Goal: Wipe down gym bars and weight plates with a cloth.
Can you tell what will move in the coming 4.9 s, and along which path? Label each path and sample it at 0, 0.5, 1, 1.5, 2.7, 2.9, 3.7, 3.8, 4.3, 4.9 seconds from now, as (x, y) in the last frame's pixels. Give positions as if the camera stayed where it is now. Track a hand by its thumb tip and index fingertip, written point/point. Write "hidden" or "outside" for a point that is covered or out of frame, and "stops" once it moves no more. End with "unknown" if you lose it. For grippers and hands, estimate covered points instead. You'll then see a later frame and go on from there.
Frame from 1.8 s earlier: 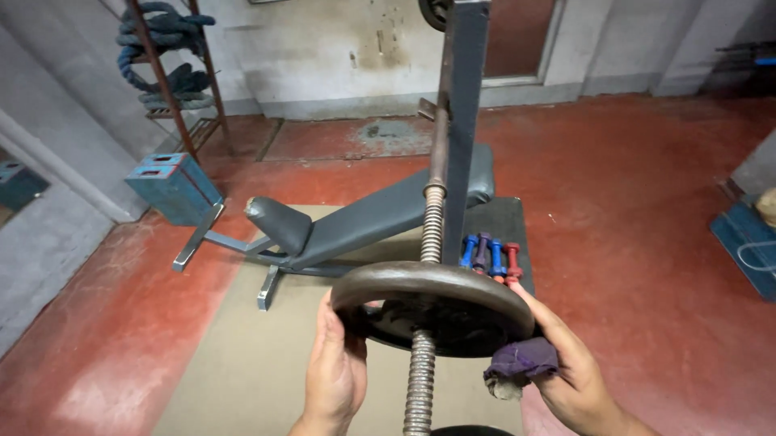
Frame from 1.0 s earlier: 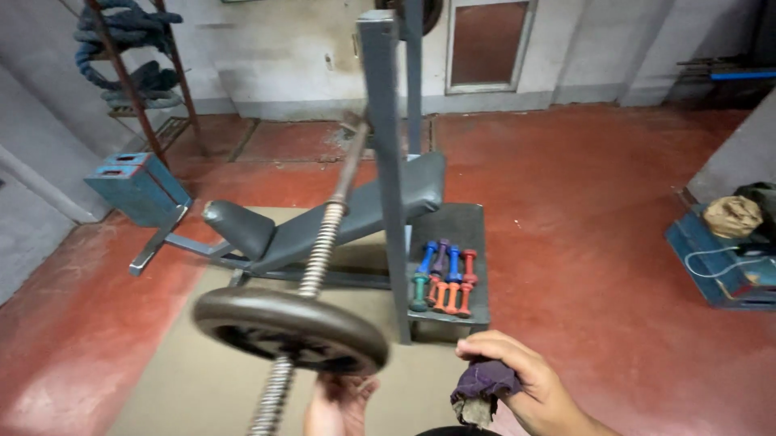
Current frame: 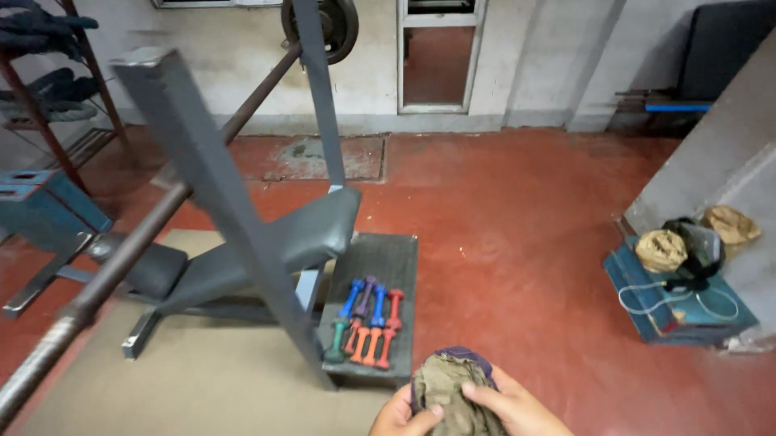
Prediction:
purple and olive cloth: (453, 392) (457, 289) (455, 216) (428, 153) (325, 67) (316, 59) (321, 56) (307, 71) (262, 85) (228, 34)
left hand: (440, 409)/(445, 374) (432, 290)/(440, 275) (433, 216)/(435, 209) (411, 160)/(408, 158) (332, 63)/(325, 59) (334, 45)/(326, 38) (340, 26)/(327, 19) (339, 30)/(328, 20) (327, 43)/(332, 13) (322, 45)/(326, 7)
right hand: (467, 381)/(451, 362) (475, 290)/(463, 276) (474, 212)/(466, 211) (441, 147)/(422, 145) unknown

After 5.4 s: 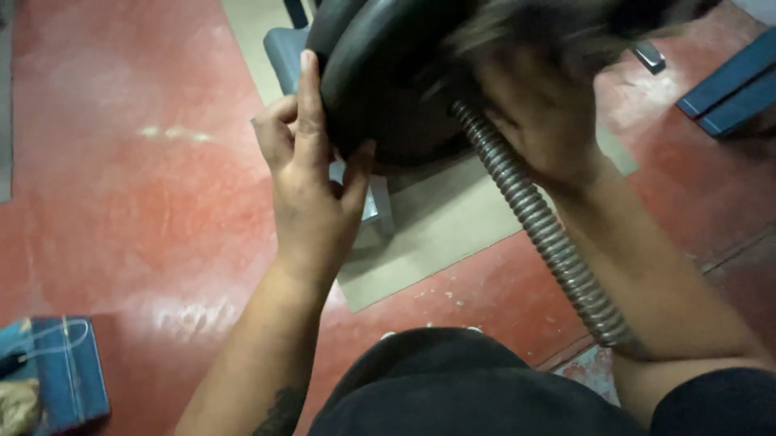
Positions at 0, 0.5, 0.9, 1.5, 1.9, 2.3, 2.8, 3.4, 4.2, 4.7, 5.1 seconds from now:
purple and olive cloth: (570, 27) (558, 22) (407, 96) (527, 155) (581, 65) (578, 64) (582, 60) (641, 117) (640, 212) (692, 229) (701, 225)
black 15 lb weight plate: (443, 73) (443, 73) (443, 73) (443, 73) (443, 73) (474, 58) (480, 49) (544, 84) (538, 186) (591, 213) (600, 228)
left hand: (363, 149)/(306, 73) (341, 150)/(276, 72) (338, 146)/(278, 70) (368, 139)/(317, 61) (379, 139)/(321, 77) (369, 132)/(304, 70) (372, 142)/(314, 79) (416, 185)/(368, 115) (423, 269)/(385, 204) (478, 303)/(449, 222) (486, 307)/(468, 247)
right hand: (489, 89)/(495, 51) (511, 89)/(489, 64) (458, 127)/(418, 118) (559, 148)/(550, 128) (570, 73)/(658, 7) (567, 46)/(584, 26) (535, 57)/(576, 13) (598, 105)/(651, 54) (632, 179)/(660, 165) (691, 191)/(728, 170) (694, 183)/(710, 182)

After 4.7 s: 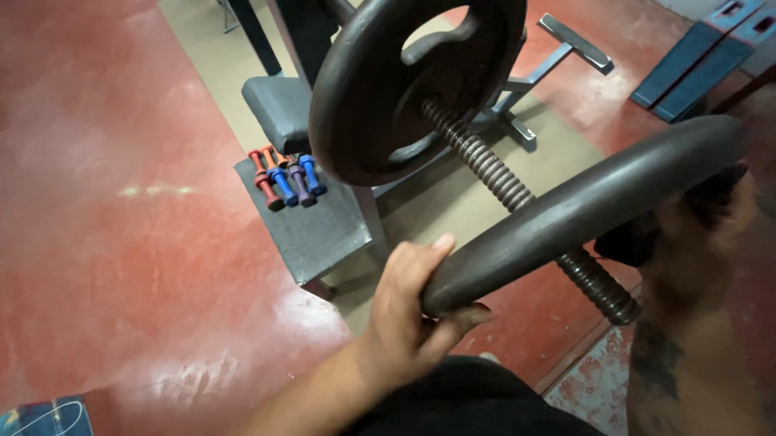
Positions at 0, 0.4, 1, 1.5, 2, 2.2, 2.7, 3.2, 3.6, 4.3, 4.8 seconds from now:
purple and olive cloth: (667, 220) (674, 216) (621, 228) (620, 258) (623, 297) (618, 323) (499, 304) (390, 339) (226, 307) (203, 255) hidden
black 15 lb weight plate: (576, 218) (577, 230) (521, 247) (518, 278) (520, 306) (496, 320) (397, 360) (301, 423) (203, 410) (110, 374) (146, 343)
left hand: (485, 315)/(448, 242) (493, 318)/(469, 263) (447, 333)/(419, 295) (434, 371)/(409, 330) (435, 388)/(413, 349) (414, 396)/(388, 353) (332, 426)/(314, 379) outside outside/(145, 425) outside/(55, 394) (41, 398)/(51, 349)
right hand: (660, 187)/(688, 164) (661, 179)/(675, 177) (604, 191)/(626, 175) (599, 221)/(624, 196) (603, 266)/(630, 223) (590, 298)/(611, 246) (467, 294)/(462, 266) (349, 303)/(348, 322) (214, 341)/(228, 302) (198, 239)/(203, 245) (187, 272)/(181, 288)

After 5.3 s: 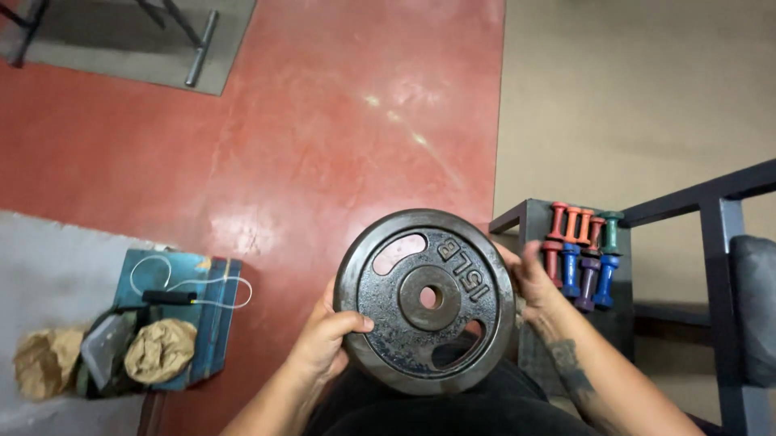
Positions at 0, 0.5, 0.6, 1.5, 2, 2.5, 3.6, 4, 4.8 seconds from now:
black 15 lb weight plate: (427, 300) (439, 134) (446, 101) outside outside outside outside outside outside
left hand: (368, 326)/(375, 272) (386, 107)/(391, 104) (388, 59)/(399, 68) outside outside outside outside outside outside
right hand: (525, 251)/(469, 242) (497, 112)/(479, 120) (499, 70)/(483, 80) outside outside outside outside outside outside

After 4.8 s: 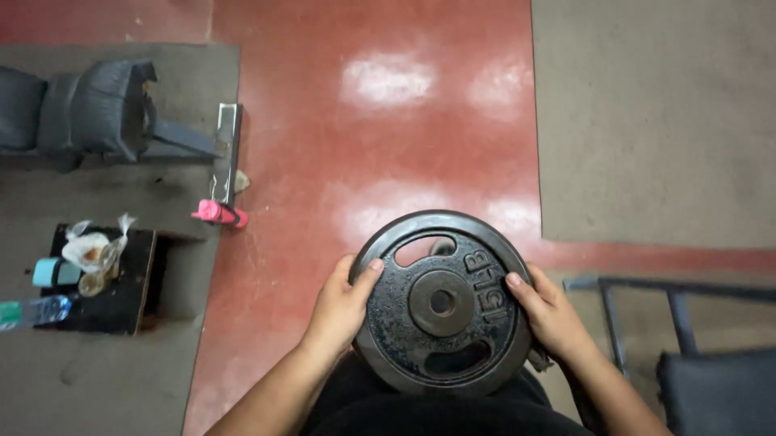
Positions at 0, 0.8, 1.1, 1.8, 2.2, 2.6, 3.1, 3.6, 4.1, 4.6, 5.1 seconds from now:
purple and olive cloth: (540, 357) (493, 167) (489, 171) (479, 178) (460, 161) (382, 128) (327, 56) outside outside outside outside
black 15 lb weight plate: (441, 302) (400, 74) (396, 68) (364, 102) (344, 108) (249, 82) (199, 21) outside outside outside outside
left hand: (377, 258)/(382, 256) (356, 101)/(360, 112) (354, 108)/(353, 120) (321, 133)/(327, 144) (299, 143)/(304, 153) (220, 120)/(232, 132) (175, 63)/(186, 79) (146, 10)/(160, 31) outside/(93, 13) (37, 15)/(19, 26) (18, 16)/(1, 26)
right hand: (514, 274)/(502, 267) (466, 114)/(461, 124) (465, 123)/(462, 130) (443, 131)/(440, 139) (411, 127)/(411, 136) (336, 94)/(336, 99) (282, 39)/(286, 48) outside outside outside outside

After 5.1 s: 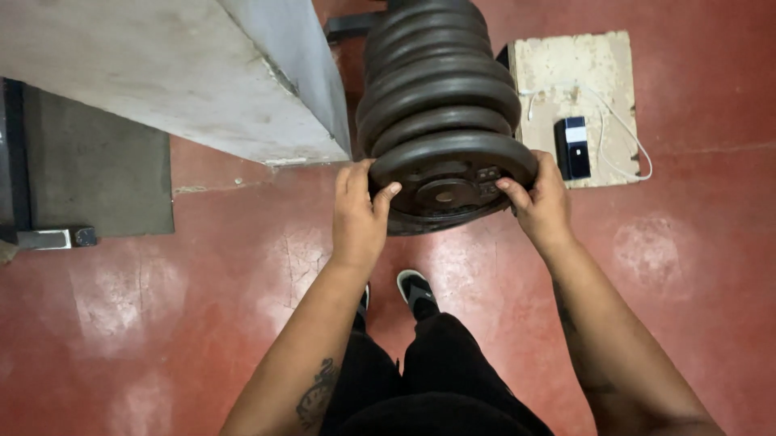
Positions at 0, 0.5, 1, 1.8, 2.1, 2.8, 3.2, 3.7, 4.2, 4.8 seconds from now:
purple and olive cloth: (519, 213) (537, 155) (539, 188) (501, 213) (503, 220) outside outside outside outside outside
black 15 lb weight plate: (451, 182) (455, 161) (456, 162) (456, 179) (460, 183) (453, 433) hidden hidden hidden hidden
left hand: (396, 184)/(373, 159) (408, 171)/(384, 150) (407, 171)/(392, 144) (400, 193)/(378, 133) (407, 206)/(385, 134) outside outside outside outside outside
right hand: (497, 177)/(524, 156) (497, 170)/(543, 147) (516, 184)/(544, 165) (482, 196)/(538, 167) (489, 204)/(549, 168) outside outside outside outside outside

